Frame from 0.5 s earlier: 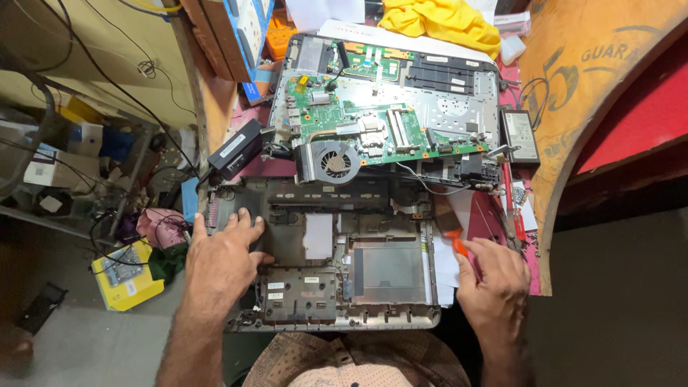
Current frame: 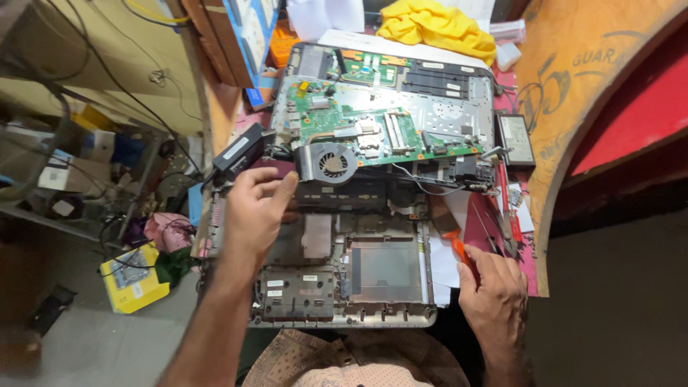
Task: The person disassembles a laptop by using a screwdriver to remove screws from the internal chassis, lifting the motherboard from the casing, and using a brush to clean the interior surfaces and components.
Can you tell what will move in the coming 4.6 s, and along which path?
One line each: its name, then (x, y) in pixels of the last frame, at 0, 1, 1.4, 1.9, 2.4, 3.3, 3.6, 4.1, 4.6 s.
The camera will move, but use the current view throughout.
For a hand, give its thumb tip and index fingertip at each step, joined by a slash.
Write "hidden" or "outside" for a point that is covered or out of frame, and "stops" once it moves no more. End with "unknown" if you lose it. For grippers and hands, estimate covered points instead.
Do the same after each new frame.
green laptop motherboard with fan: (364, 128) (374, 176) (370, 183) stops
orange-handled paintbrush: (454, 239) (578, 300) (397, 247) (368, 274) (363, 276) (463, 229) (374, 268) (432, 262) (564, 215)
left hand: (294, 179)/(283, 173) (321, 224)/(328, 215) (323, 226)/(333, 220) (311, 225)/(329, 224) (309, 226)/(325, 219) (309, 229)/(330, 224) (310, 225)/(329, 228) (316, 227)/(333, 221) (322, 229)/(330, 220)
right hand: (459, 266)/(467, 248) (623, 345)/(642, 336) (424, 281)/(444, 275) (397, 292)/(408, 295) (401, 283)/(412, 286) (465, 256)/(471, 264) (403, 288)/(414, 281) (462, 293)/(483, 287) (533, 235)/(537, 243)

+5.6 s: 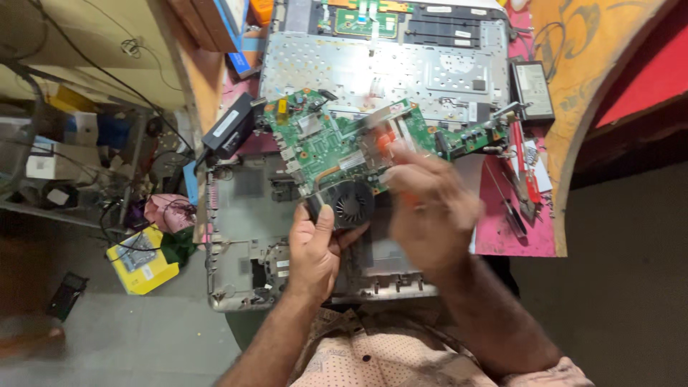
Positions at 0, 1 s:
orange-handled paintbrush: (388, 146) (611, 285)
left hand: (324, 208)/(328, 193) (311, 219)/(317, 205)
right hand: (383, 175)/(381, 174) (628, 277)/(629, 278)

